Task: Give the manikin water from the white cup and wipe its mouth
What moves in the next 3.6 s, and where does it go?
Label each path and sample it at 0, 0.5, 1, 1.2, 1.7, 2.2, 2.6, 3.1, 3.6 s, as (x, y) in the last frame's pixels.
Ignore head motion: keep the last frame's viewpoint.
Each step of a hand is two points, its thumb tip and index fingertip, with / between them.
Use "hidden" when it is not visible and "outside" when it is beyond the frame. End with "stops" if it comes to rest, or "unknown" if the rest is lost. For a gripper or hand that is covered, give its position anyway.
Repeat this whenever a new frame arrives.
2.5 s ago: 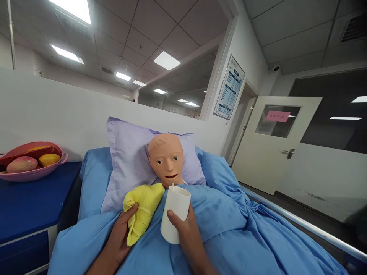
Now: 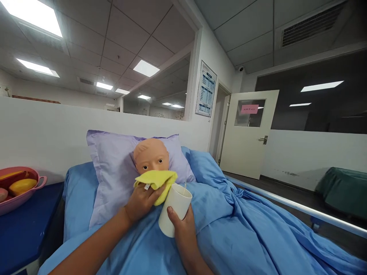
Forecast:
yellow cloth: (157, 182) (153, 191) (153, 189) (155, 179) (155, 188) (153, 192) (156, 176) (107, 205) outside
left hand: (159, 194)/(165, 186) (156, 202)/(164, 194) (157, 201)/(164, 193) (158, 195)/(168, 185) (156, 198)/(165, 189) (162, 202)/(168, 191) (167, 194)/(174, 187) (93, 196)/(103, 183) outside
right hand: (168, 204)/(176, 195) (167, 205)/(174, 195) (166, 206)/(173, 196) (166, 205)/(173, 195) (165, 207)/(173, 197) (166, 208)/(173, 198) (167, 209)/(174, 198) (164, 213)/(173, 207) unknown

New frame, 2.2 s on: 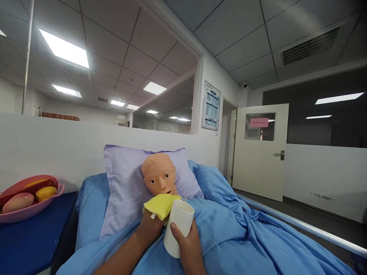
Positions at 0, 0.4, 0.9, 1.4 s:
yellow cloth: (161, 205) (164, 189) (120, 214) outside
left hand: (170, 216)/(176, 205) (175, 209)/(181, 201) (109, 205)/(117, 193) outside
right hand: (173, 222)/(180, 213) (175, 223)/(182, 214) (172, 228)/(180, 223) unknown

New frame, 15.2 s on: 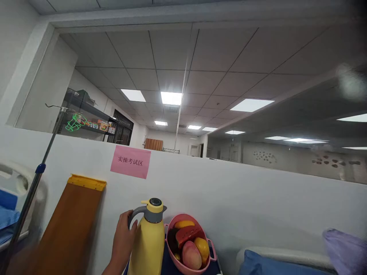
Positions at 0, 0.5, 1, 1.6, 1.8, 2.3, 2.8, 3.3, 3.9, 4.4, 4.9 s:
yellow thermos jug: (148, 243) (152, 232) outside outside hidden hidden hidden hidden hidden hidden hidden
left hand: (135, 219)/(132, 211) (138, 212)/(139, 222) (181, 196)/(166, 203) unknown

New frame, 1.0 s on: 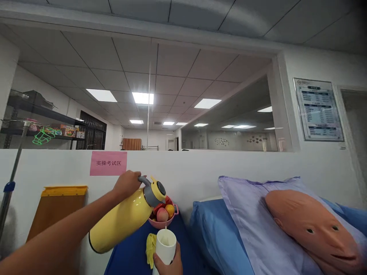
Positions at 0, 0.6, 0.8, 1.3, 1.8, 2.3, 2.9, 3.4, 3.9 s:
white cup with straw: (165, 251) outside outside outside outside outside outside outside outside
yellow thermos jug: (126, 218) (118, 249) (114, 265) (116, 268) (101, 270) (96, 268) (111, 256) (118, 257) (121, 258)
right hand: (157, 247)/(168, 238) outside/(159, 260) outside outside outside outside outside outside outside

